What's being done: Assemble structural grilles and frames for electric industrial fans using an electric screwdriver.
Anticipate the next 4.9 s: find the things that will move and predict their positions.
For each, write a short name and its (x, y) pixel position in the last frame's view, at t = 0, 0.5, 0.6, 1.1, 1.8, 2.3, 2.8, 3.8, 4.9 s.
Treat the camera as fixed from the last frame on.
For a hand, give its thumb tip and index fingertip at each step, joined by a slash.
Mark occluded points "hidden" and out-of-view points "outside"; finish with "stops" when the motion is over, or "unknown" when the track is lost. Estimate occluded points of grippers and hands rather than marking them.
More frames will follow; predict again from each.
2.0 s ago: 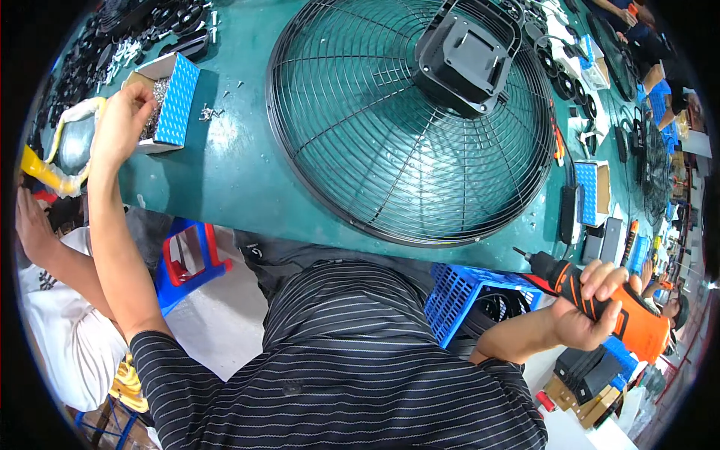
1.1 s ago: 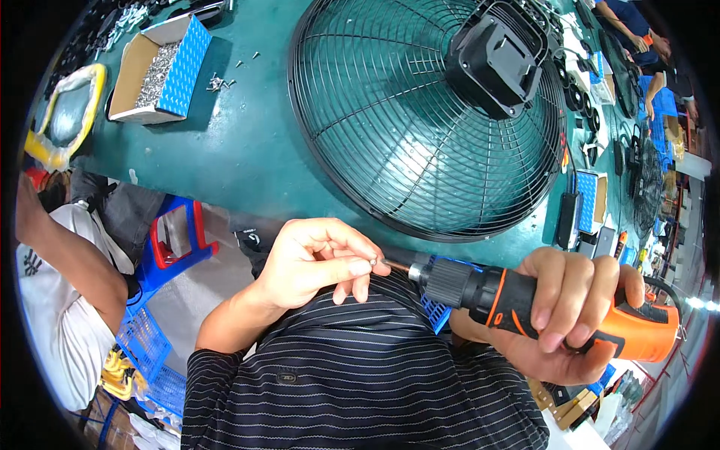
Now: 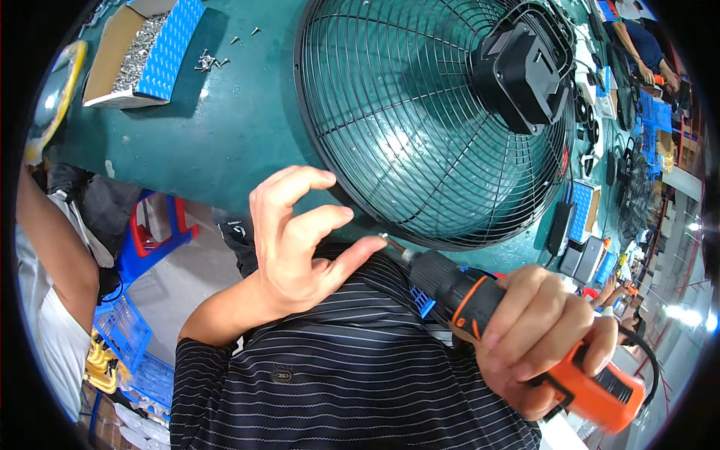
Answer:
orange and black electric screwdriver: (523, 335) (471, 308) (465, 306) (444, 296) (568, 257) (542, 204) (539, 217) (543, 221) (580, 274)
black fan grille with motor housing: (439, 112) (433, 114) (433, 116) (432, 112) (457, 88) stops
left hand: (370, 242)/(344, 211) (368, 232)/(352, 191) (366, 230)/(351, 188) (365, 225)/(349, 186) unknown
right hand: (542, 403)/(608, 345) (451, 383)/(536, 346) (441, 396)/(530, 363) (428, 381)/(456, 374) (586, 279)/(608, 212) (562, 213)/(556, 173) (567, 214)/(557, 172) (568, 225)/(561, 180) (588, 269)/(594, 242)

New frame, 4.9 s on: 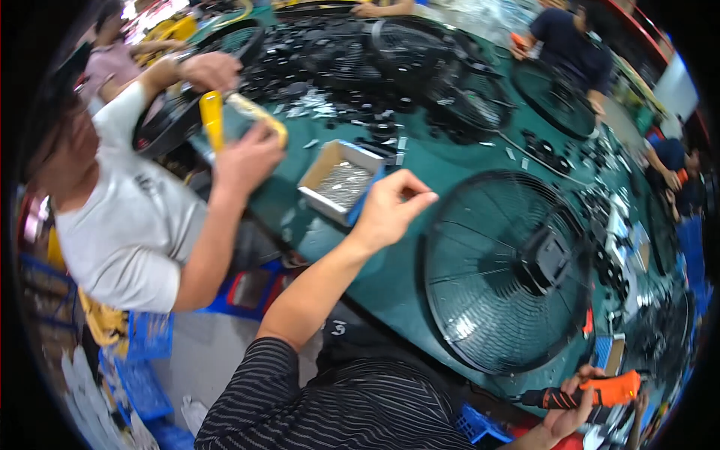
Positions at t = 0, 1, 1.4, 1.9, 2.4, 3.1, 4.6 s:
orange and black electric screwdriver: (585, 394) (613, 328) (594, 398) (538, 392) (531, 390) (525, 372) (479, 352)
black fan grille with motor housing: (509, 272) (511, 275) (502, 286) (502, 286) (502, 286) (502, 286) (492, 279)
small silver screw: hidden hidden hidden (444, 369) (441, 367) (454, 338) (447, 318)
left hand: (434, 198)/(429, 197) (435, 297)/(432, 297) (421, 355)/(422, 355) (442, 358)/(435, 375) (442, 355)/(436, 370) (438, 354)/(441, 336) (441, 349)/(433, 327)
right hand: (591, 387)/(598, 367) (614, 323)/(602, 333) (620, 395)/(622, 367) (576, 407)/(591, 370) (560, 406)/(582, 373) (551, 388)/(578, 353) (482, 376)/(479, 364)

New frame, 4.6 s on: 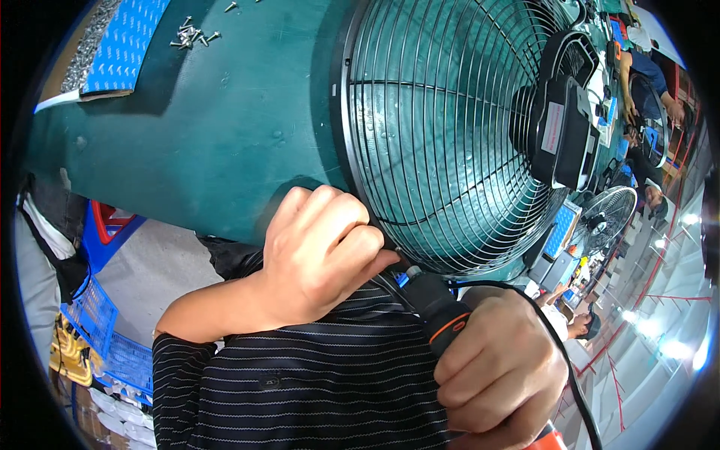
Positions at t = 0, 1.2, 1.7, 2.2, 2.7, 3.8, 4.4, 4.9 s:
orange and black electric screwdriver: (478, 360) (561, 243) (565, 294) (563, 297) (577, 348) (558, 389) (552, 381) (550, 381)
black fan grille with motor housing: (464, 129) (473, 128) (480, 106) stops
small silver screw: hidden hidden hidden hidden hidden (394, 295) (394, 313) (389, 304)
left hand: (381, 263)/(366, 247) (401, 184)/(348, 81) unknown
right hand: (492, 437)/(491, 429) (564, 234)/(563, 215) (565, 276)/(576, 269) (556, 294)/(576, 267) (580, 352)/(605, 331) (565, 397)/(605, 366) (563, 391)/(603, 361) (561, 389)/(599, 361)

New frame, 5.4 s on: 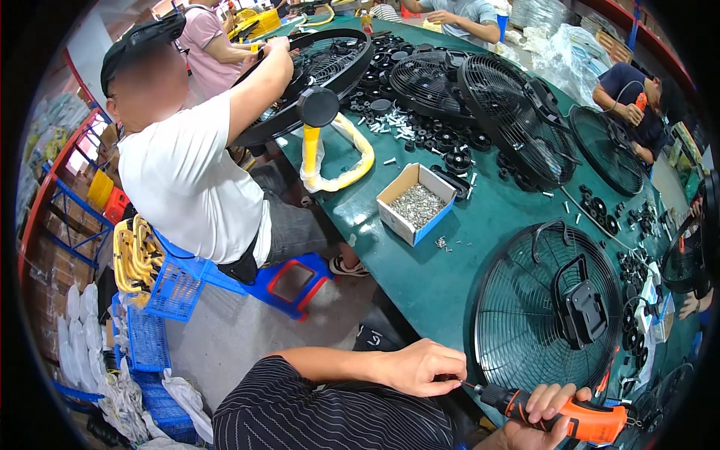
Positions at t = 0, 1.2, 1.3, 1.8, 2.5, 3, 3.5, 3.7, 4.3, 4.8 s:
orange and black electric screwdriver: (554, 414) (541, 406) (540, 404) (518, 401) (514, 403) (515, 401) (512, 379) (510, 375) (506, 369) (523, 376)
small silver screw: (464, 382) (453, 389) (452, 391) (460, 375) (473, 347) (482, 352) (487, 341) (486, 340) (482, 340) hidden
left hand: (455, 384)/(455, 381) (447, 392)/(445, 388) (447, 393)/(444, 390) (454, 381)/(447, 371) (456, 371)/(432, 352) (464, 370)/(443, 352) (467, 369)/(448, 348) (468, 368)/(448, 346) (468, 367)/(450, 343) (464, 363)/(453, 338)
right hand: (566, 426)/(589, 390) (553, 410)/(569, 379) (552, 410)/(567, 378) (541, 427)/(570, 390) (493, 441)/(538, 413) (493, 430)/(534, 405) (493, 405)/(530, 374) (492, 400)/(525, 368) (494, 386)/(515, 362) (517, 401)/(530, 381)

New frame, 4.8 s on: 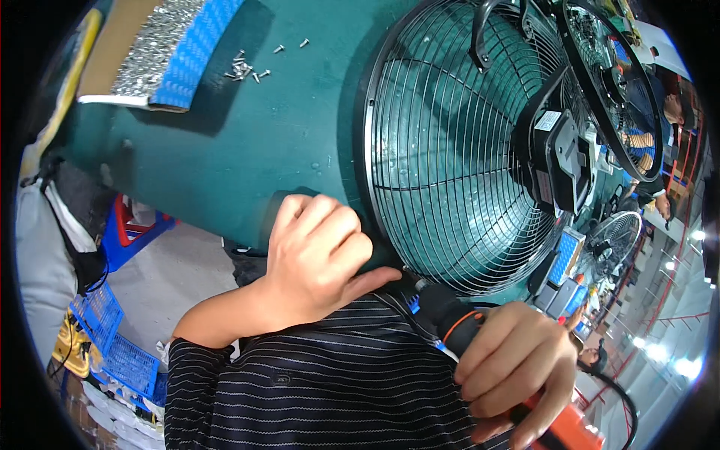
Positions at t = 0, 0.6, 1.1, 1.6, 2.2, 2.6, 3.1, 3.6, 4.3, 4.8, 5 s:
orange and black electric screwdriver: (506, 369) (542, 273) (572, 228) (560, 306) (567, 306) (555, 351) (542, 376) (543, 370) (538, 365) (527, 367) (531, 368)
left hand: (382, 274)/(348, 256) (470, 71)/(431, 3) (396, 244)/(340, 171) (162, 40)/(156, 27) (162, 38)/(174, 28) (369, 278)/(377, 269) (407, 339)/(415, 327) (412, 335)/(419, 326) (407, 340)/(409, 332) (397, 342)/(406, 337) (397, 339)/(403, 331)
right hand: (500, 425)/(522, 422) (524, 285)/(523, 269) (572, 228)/(564, 211) (561, 291)/(573, 284) (565, 290)/(576, 286) (576, 375)/(593, 348) (565, 393)/(588, 369) (571, 385)/(589, 361) (565, 380)/(583, 355) (554, 379)/(571, 348) (550, 382)/(570, 351)

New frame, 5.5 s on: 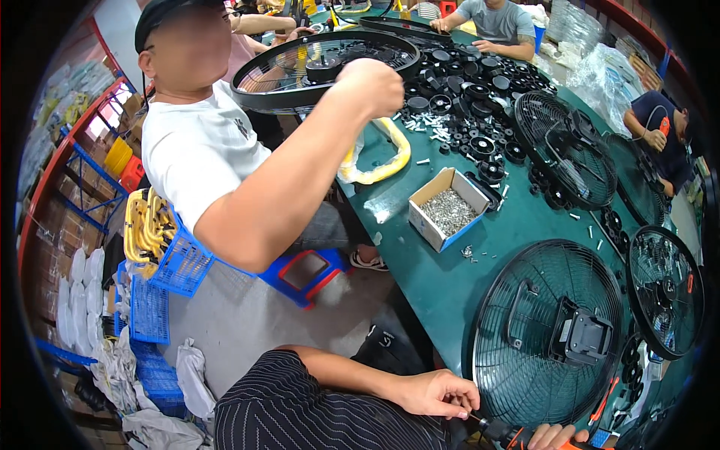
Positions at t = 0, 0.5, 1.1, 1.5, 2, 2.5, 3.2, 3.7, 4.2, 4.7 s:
orange and black electric screwdriver: (534, 441) outside (519, 448) (515, 432) (514, 402) (513, 402) (520, 395) (518, 395) (557, 416) hidden
small silver screw: (470, 415) (473, 407) (477, 393) (481, 385) (487, 373) (483, 369) (483, 370) (482, 371) (482, 376) hidden
left hand: (464, 414)/(472, 409) (455, 417)/(461, 408) (462, 395)/(462, 363) (473, 391)/(473, 349) (471, 391)/(471, 348) (471, 387)/(472, 348) (469, 389)/(473, 347) (465, 390)/(473, 348) (461, 369)/(488, 323) (471, 343)/(505, 323)
right hand: outside/(584, 434) outside/(573, 447) outside outside/(535, 444) (497, 426)/(536, 405) (491, 427)/(530, 402) (503, 420)/(545, 386) (501, 416)/(534, 392) (557, 443)/(584, 416) outside

